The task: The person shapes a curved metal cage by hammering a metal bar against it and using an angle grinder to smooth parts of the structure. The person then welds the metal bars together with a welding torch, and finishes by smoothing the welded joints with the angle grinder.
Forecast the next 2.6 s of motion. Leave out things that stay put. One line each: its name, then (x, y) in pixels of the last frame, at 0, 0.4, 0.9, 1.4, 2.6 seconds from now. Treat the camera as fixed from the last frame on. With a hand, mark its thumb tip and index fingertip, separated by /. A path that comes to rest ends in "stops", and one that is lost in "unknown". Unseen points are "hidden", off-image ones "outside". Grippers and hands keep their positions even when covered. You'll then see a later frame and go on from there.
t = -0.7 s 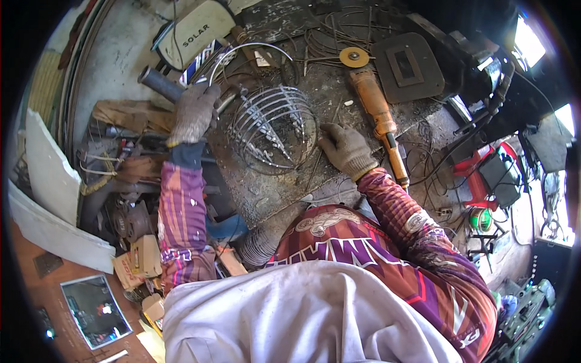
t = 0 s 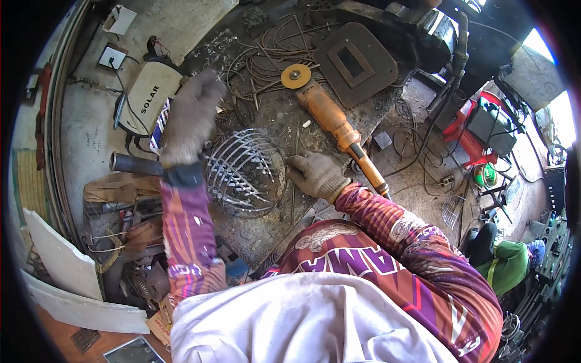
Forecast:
left hand: (221, 84)/(212, 74) (290, 205)/(286, 194) (268, 228)/(264, 219) (274, 226)/(271, 218) (263, 226)/(258, 218)
right hand: (291, 174)/(292, 162) (293, 175)/(293, 162) (328, 134)/(342, 95) (358, 116)/(352, 81) (294, 30)/(292, 23)

